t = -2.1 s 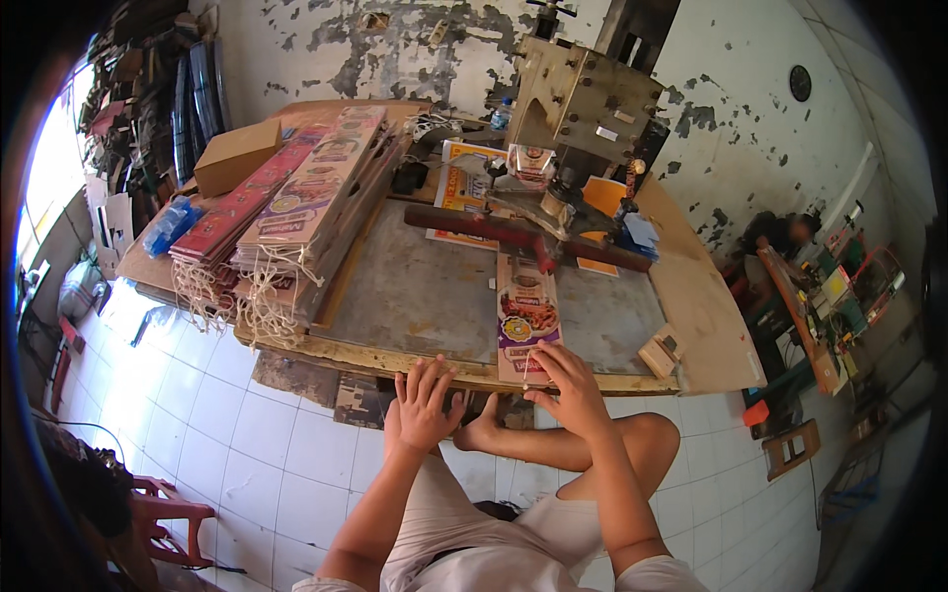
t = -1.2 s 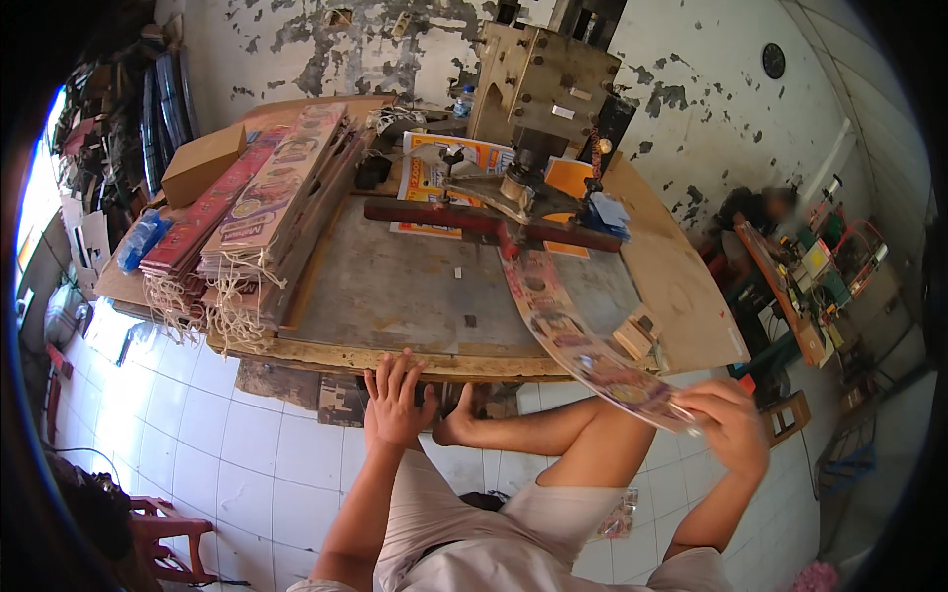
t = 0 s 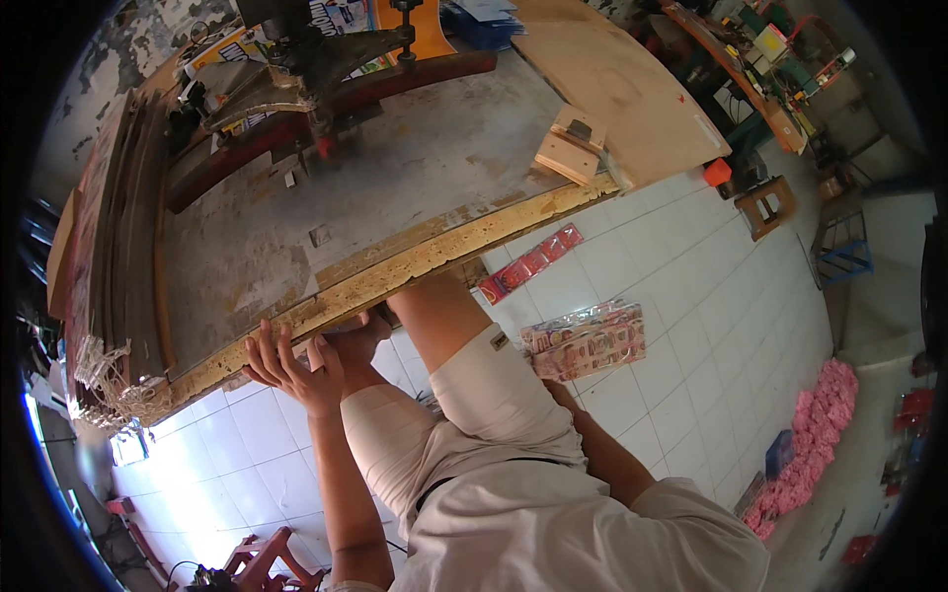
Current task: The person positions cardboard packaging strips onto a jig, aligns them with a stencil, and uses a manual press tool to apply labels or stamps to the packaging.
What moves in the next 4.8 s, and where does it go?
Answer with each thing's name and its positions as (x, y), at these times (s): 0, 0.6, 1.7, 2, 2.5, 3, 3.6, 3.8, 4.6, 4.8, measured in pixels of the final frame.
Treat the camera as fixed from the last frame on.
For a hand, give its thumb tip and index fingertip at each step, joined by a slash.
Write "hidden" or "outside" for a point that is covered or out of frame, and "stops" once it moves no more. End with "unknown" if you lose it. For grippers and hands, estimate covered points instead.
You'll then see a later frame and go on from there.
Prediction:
printed Mahsuri cardboard strip: (101, 237) (101, 237) (91, 225) (85, 234) (112, 295) (318, 309) (461, 256) (420, 267) (416, 277) (419, 277)
left hand: (311, 336)/(280, 325) (149, 371)/(123, 368) (92, 351)/(85, 331) (65, 340)/(56, 322) (262, 462)/(230, 467) (448, 537)/(424, 507) (337, 269)/(318, 239) (340, 255)/(313, 213) (349, 265)/(317, 214) (351, 261)/(317, 210)
right hand: (541, 388)/(540, 381) (561, 278)/(569, 257) (473, 287)/(479, 243) (473, 287)/(478, 244) (355, 351)/(311, 354) (470, 368)/(416, 308) (563, 370)/(540, 302) (506, 381)/(496, 306) (484, 278)/(477, 234) (433, 222)/(427, 185)

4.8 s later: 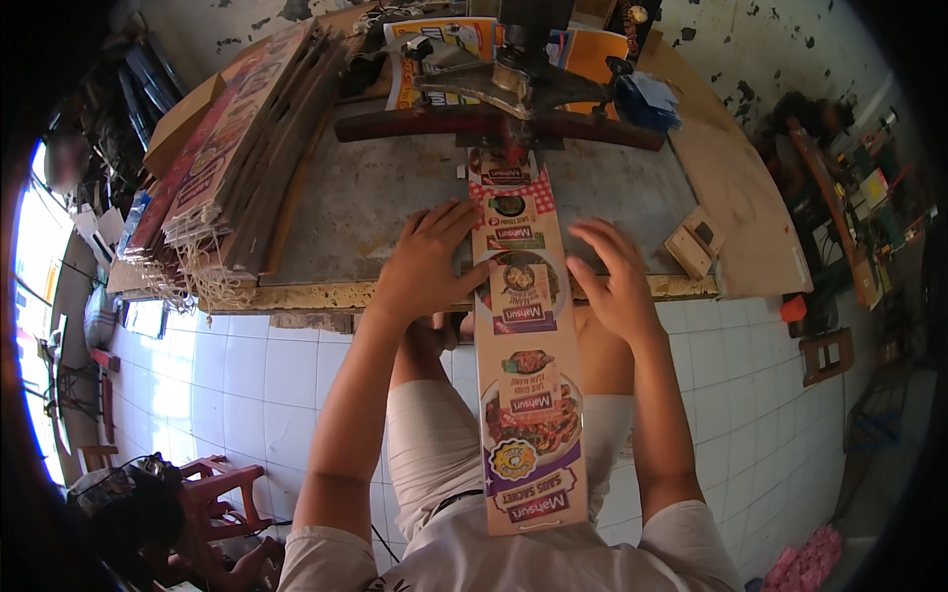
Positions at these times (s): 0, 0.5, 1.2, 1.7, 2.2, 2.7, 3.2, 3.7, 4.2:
right hand: (569, 264)/(574, 231) (551, 266)/(556, 230) (552, 267)/(556, 233) (552, 267)/(558, 232) (552, 267)/(557, 233) (552, 268)/(558, 232) (552, 268)/(558, 232) (552, 268)/(556, 231) (654, 252)/(670, 226)

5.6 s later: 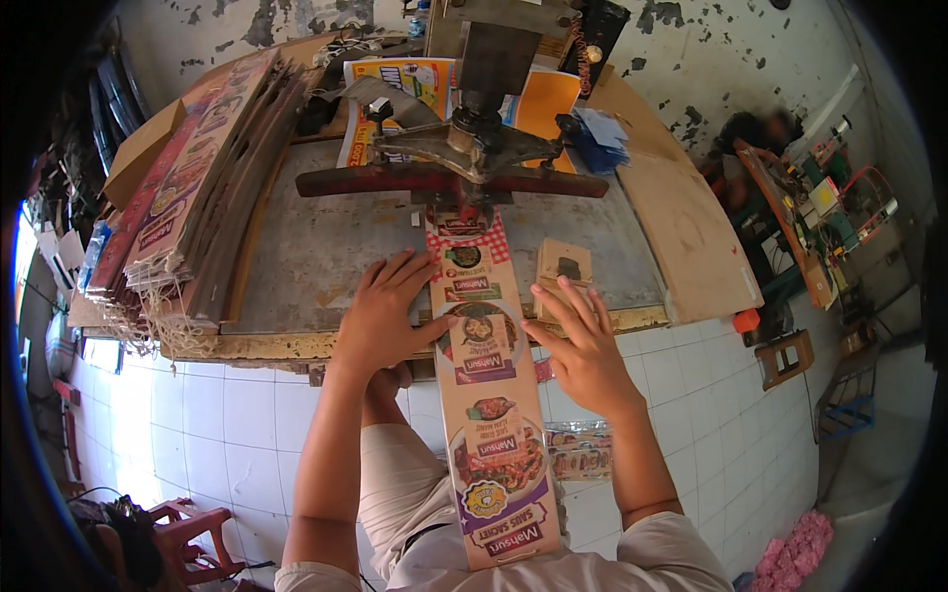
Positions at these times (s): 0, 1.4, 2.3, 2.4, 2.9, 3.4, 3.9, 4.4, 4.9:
small clear plastic sheet: hidden (615, 293) (611, 291) (613, 291) (619, 271) (670, 242) (563, 261) stops
right hand: (548, 350)/(530, 336) (608, 291)/(609, 274) (620, 277)/(620, 275) (626, 271)/(626, 271) (648, 258)/(649, 247) (660, 241)/(661, 228) (573, 262)/(562, 252) (577, 268)/(567, 247) (567, 279)/(577, 230)

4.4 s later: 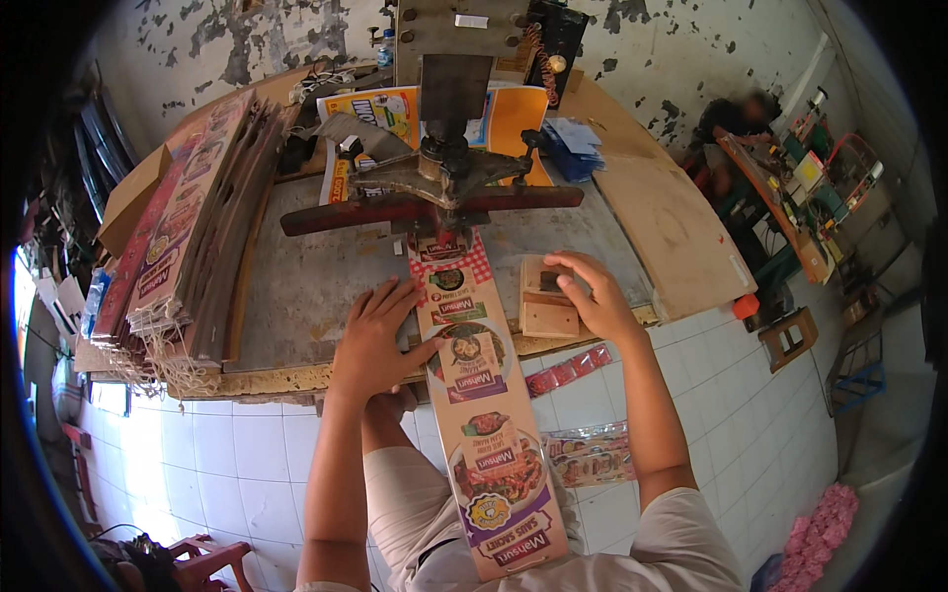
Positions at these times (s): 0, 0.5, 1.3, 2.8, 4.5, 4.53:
small wooden block jig: (548, 296) (548, 296) (548, 295) (503, 314) (447, 264) (447, 265)
right hand: (560, 279)/(549, 259) (552, 290)/(556, 241) (553, 291)/(568, 233) (513, 371)/(507, 335) (456, 289)/(449, 264) (457, 289)/(449, 264)

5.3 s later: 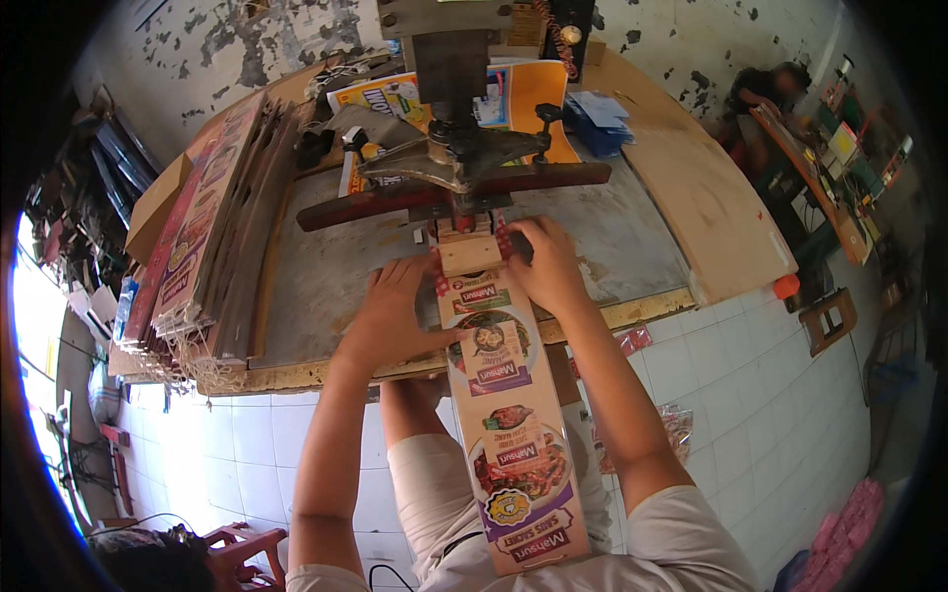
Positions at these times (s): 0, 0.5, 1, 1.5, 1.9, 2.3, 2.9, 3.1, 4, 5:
small wooden block jig: (468, 246) (468, 245) (470, 247) (470, 248) (471, 249) (504, 303) (664, 245) stops
left hand: (459, 337)/(433, 252) (458, 341)/(424, 235) (462, 340)/(422, 235) (461, 336)/(436, 253) (460, 332)/(439, 263) (450, 364)/(439, 319) (428, 380)/(409, 352) (425, 380)/(407, 355) stops
right hand: (516, 256)/(511, 233) (511, 257)/(504, 235) (513, 255)/(505, 237) (500, 255)/(498, 235) (486, 273)/(489, 246) (536, 346)/(539, 316) (663, 274)/(676, 259) (635, 296)/(647, 273) (599, 342)/(602, 309) (600, 343)/(602, 308)

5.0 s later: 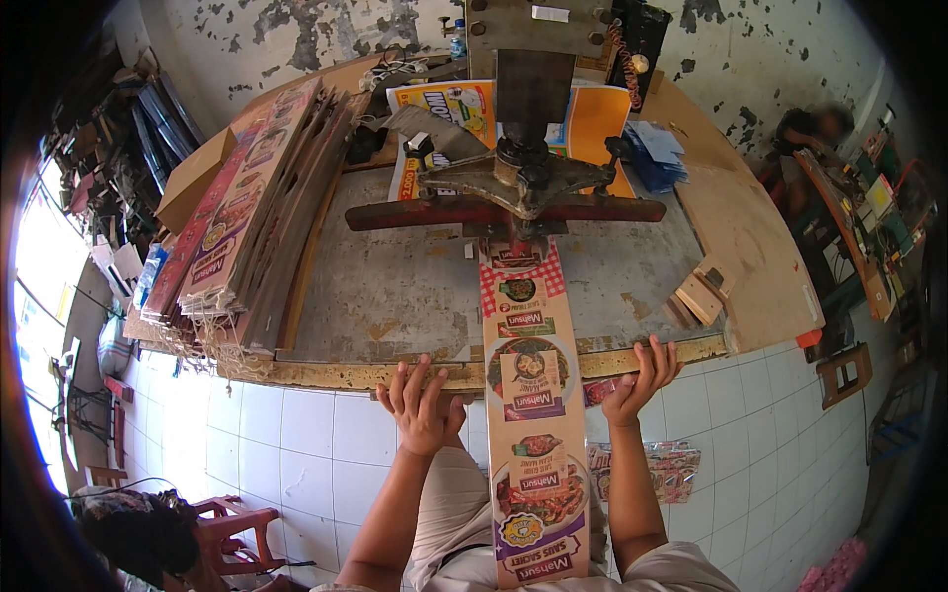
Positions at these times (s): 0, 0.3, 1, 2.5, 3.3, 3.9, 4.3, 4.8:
printed Mahsuri cardboard strip: (532, 397) (532, 397) (532, 397) (532, 397) (530, 395) (529, 360) (526, 355) (527, 348)
left hand: (456, 394)/(439, 372) (455, 393)/(439, 372) (456, 393)/(439, 371) (458, 389)/(443, 365) (512, 425)/(494, 377) (496, 400)/(486, 337) (493, 396)/(488, 328) (479, 398)/(492, 351)
right hand: (630, 379)/(637, 345) (630, 376)/(636, 345) (629, 378)/(636, 343) (629, 370)/(639, 341) (582, 435)/(578, 386) (561, 383)/(573, 335) (558, 377)/(571, 331) (556, 365)/(568, 318)

